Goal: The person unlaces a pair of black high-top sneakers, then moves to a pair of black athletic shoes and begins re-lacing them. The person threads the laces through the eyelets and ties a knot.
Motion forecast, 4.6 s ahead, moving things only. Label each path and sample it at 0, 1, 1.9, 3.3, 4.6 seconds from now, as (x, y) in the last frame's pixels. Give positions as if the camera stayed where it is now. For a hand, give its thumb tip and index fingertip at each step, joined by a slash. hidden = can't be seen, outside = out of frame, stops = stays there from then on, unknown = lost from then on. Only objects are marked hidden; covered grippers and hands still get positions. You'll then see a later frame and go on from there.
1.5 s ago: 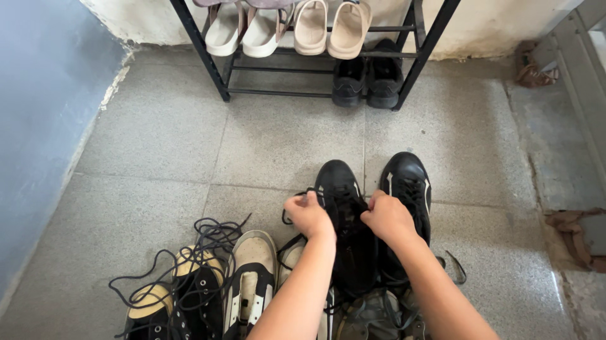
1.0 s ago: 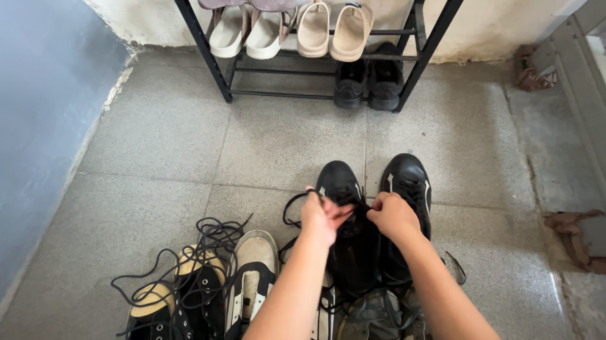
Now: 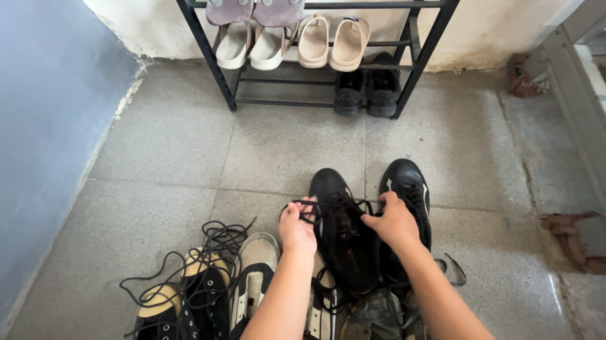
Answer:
black shoelace: (311, 207) (309, 206) (306, 213) (300, 209) (298, 209)
left hand: (294, 200)/(298, 199) (317, 187)/(315, 191) (348, 213)/(346, 210) (339, 233)/(317, 201) (342, 233)/(318, 198)
right hand: (367, 217)/(384, 199) (366, 219)/(369, 207) (359, 217)/(367, 194) (350, 216)/(351, 211) (353, 214)/(352, 213)

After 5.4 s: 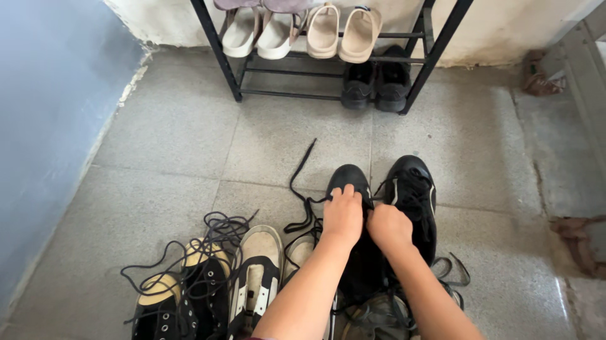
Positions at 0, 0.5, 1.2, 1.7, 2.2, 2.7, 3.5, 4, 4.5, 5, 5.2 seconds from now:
black shoelace: (309, 204) (318, 196) (311, 203) (312, 181) (308, 202) (297, 193) (308, 202) (313, 202) (324, 198) (356, 194) (330, 198)
left hand: (360, 207)/(356, 202) (325, 187)/(337, 192) (356, 210)/(355, 212) (323, 171)/(313, 175) (352, 208)/(354, 201) (284, 175)/(291, 180) (343, 217)/(335, 223) (345, 218)/(341, 227) (343, 220)/(340, 228) stops
right hand: (369, 212)/(378, 217) (374, 216)/(377, 220) (374, 212)/(379, 219) (373, 211)/(379, 216) (371, 209)/(378, 216) (370, 208)/(377, 215) (357, 198)/(356, 197) (355, 205)/(353, 198) (382, 177)/(381, 173) (414, 174)/(418, 177) (395, 174)/(394, 174)

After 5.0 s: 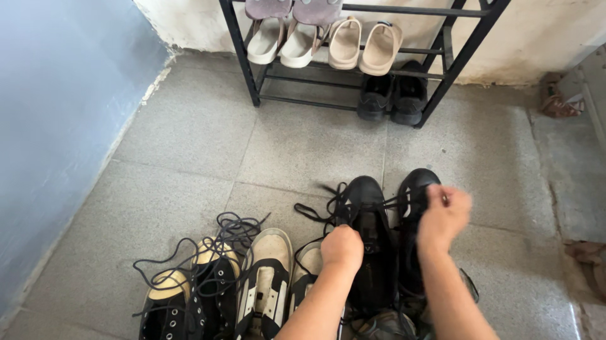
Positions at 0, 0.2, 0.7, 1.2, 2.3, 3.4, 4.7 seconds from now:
black shoelace: (369, 206) (344, 208) (373, 205) (349, 209) (364, 204) (342, 198) (370, 209)
left hand: (352, 230)/(349, 238) (351, 229)/(348, 237) (352, 229)/(348, 237) (354, 230)/(347, 233) (351, 230)/(351, 230) (347, 213)/(330, 196) (353, 236)/(354, 224)
right hand: (429, 188)/(433, 192) (410, 188)/(409, 187) (418, 197)/(415, 190) (378, 210)/(376, 199) (397, 190)/(392, 191) (376, 215)/(374, 214) (375, 206)/(378, 201)

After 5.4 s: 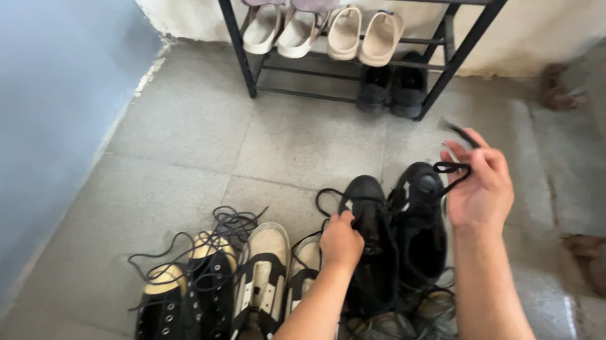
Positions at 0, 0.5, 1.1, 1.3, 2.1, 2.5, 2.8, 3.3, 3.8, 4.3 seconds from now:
black shoelace: (445, 175) (373, 195) (370, 194) (338, 178) (349, 171) (351, 196) (364, 168) (377, 172) (361, 199) (351, 151)
left hand: (354, 231)/(353, 218) (372, 207)/(376, 202) (371, 199)/(372, 198) (317, 160)/(320, 162) (356, 162)/(359, 168) (365, 204)/(360, 203) (378, 163)/(369, 162) (377, 155)/(383, 158) (368, 214)/(355, 208) (377, 161)/(351, 160)
right hand: (474, 162)/(474, 161) (378, 227)/(388, 223) (379, 228)/(388, 232) (380, 226)/(388, 234) (379, 224)/(385, 232) (379, 225)/(384, 233) (380, 223)/(383, 232) (382, 227)/(383, 232) (382, 227)/(382, 232) (378, 224)/(383, 231)

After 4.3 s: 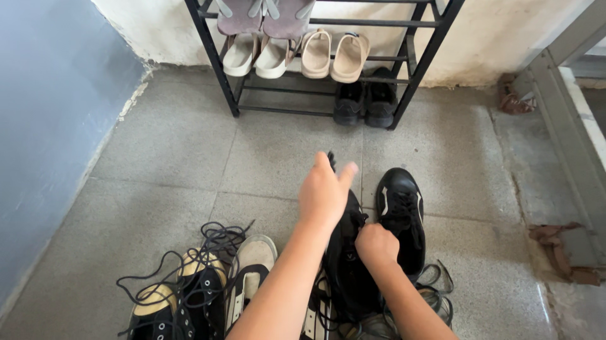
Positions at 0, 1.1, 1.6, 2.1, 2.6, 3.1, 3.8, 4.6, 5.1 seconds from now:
black shoelace: (331, 162) (311, 219) (316, 231) stops
black shoelace: (401, 205) (401, 205) (407, 211) (422, 204) (426, 189) (443, 212) (431, 207) (410, 210) (402, 214)
left hand: (353, 170)/(330, 171) (334, 207)/(323, 201) (399, 230)/(396, 228) (418, 222)/(413, 221) (421, 171)/(410, 159) (413, 226)/(405, 210) (411, 218)/(420, 213) (390, 204)/(386, 204) (377, 186)/(366, 183)
right hand: (361, 230)/(366, 237) (375, 217)/(382, 214) (425, 229)/(423, 220) (426, 241)/(425, 218) (418, 226)/(419, 220) (467, 201)/(469, 204) (423, 240)/(438, 222) (427, 239)/(437, 226) (428, 240)/(438, 227)

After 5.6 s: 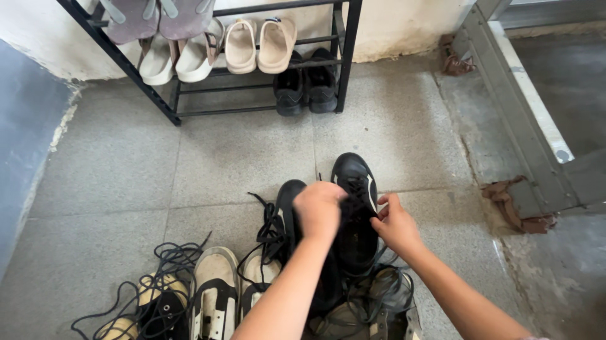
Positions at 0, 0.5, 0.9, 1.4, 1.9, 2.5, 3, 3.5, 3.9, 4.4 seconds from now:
black shoelace: (350, 196) (350, 192) (352, 193) (378, 196) (358, 190) (359, 189) (348, 197) (349, 199) (335, 198) (347, 189)
left hand: (336, 191)/(342, 192) (345, 222)/(340, 212) (339, 220)/(332, 213) (336, 219)/(330, 215) (333, 217)/(327, 213) (357, 210)/(359, 204) (317, 181)/(332, 190) (334, 209)/(332, 211) (305, 192)/(310, 198) (357, 205)/(358, 205)
right hand: (373, 220)/(381, 202) (360, 207)/(359, 202) (365, 213)/(357, 206) (422, 173)/(422, 172) (364, 195)/(364, 195) (363, 215)/(373, 207) (369, 211)/(376, 212) (371, 211)/(377, 212) (369, 210)/(378, 199) (368, 213)/(374, 210)

